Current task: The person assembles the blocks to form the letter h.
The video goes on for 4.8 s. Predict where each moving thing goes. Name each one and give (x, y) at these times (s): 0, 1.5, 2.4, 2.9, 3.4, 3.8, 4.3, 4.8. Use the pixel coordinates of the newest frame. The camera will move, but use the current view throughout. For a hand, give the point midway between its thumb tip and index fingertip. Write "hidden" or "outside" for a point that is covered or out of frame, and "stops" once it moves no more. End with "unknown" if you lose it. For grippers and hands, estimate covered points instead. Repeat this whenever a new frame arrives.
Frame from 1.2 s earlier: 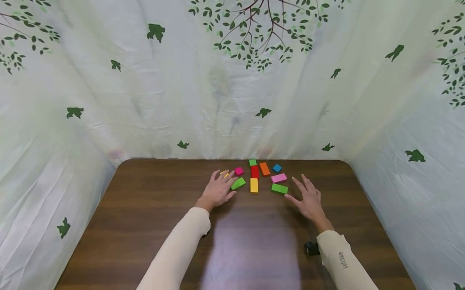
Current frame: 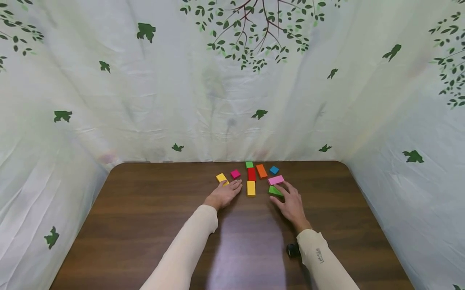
green rectangular block: hidden (206, 212) (198, 229) stops
left hand: (231, 190) (202, 214) (192, 232) stops
right hand: (266, 190) (265, 192) (263, 191) (262, 192) (261, 191) (262, 190) (261, 194) (259, 198)

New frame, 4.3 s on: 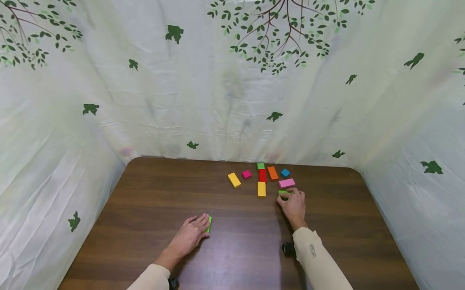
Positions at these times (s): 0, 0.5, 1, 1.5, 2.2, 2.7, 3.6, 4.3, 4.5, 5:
green rectangular block: (285, 193) (282, 195) (280, 197) (277, 199) (267, 206) (256, 208) (239, 206) (227, 204) (224, 204) (220, 204)
right hand: (272, 195) (270, 199) (268, 201) (266, 204) (257, 212) (247, 213) (231, 211) (219, 209) (216, 209) (211, 209)

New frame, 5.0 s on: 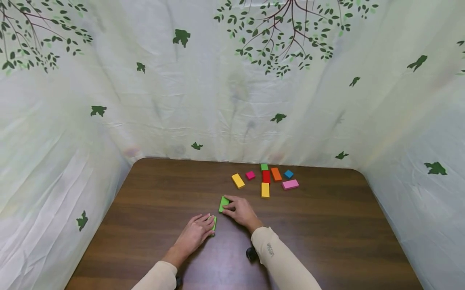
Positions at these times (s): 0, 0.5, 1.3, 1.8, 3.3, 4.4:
green rectangular block: (224, 205) (218, 205) (215, 206) stops
right hand: (216, 209) (211, 209) (207, 210) (206, 211) (206, 211) (226, 200)

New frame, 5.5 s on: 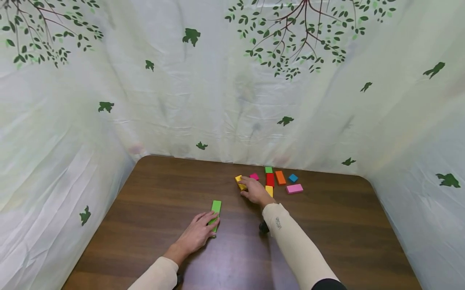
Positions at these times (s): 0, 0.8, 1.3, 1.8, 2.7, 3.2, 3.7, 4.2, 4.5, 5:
yellow rectangular block: (240, 182) (239, 183) (236, 186) (231, 190) (224, 192) (222, 192) stops
right hand: (232, 188) (232, 185) (226, 188) (222, 192) (217, 195) (214, 194) stops

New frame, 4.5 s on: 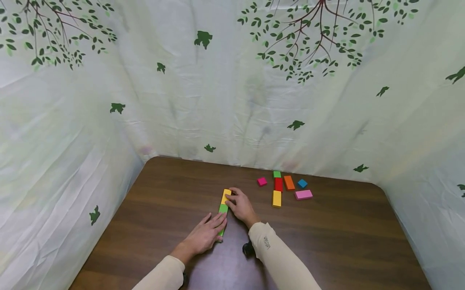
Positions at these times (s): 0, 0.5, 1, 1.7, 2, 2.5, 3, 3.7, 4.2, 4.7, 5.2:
yellow rectangular block: (277, 198) (277, 198) (278, 198) (279, 199) (279, 200) (278, 202) (271, 202) (256, 200) (245, 192) (238, 187) (234, 183)
right hand: (219, 198) (218, 197) (248, 194) (266, 200) (266, 202) (267, 202) (261, 203) (247, 201) (237, 195) (231, 190) (227, 185)

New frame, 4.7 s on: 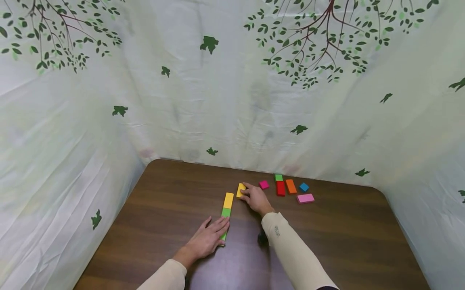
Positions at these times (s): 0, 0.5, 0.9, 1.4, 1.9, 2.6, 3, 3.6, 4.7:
yellow rectangular block: (240, 191) (236, 186) (233, 185) stops
right hand: (233, 193) (229, 189) (225, 190) (222, 192) unknown

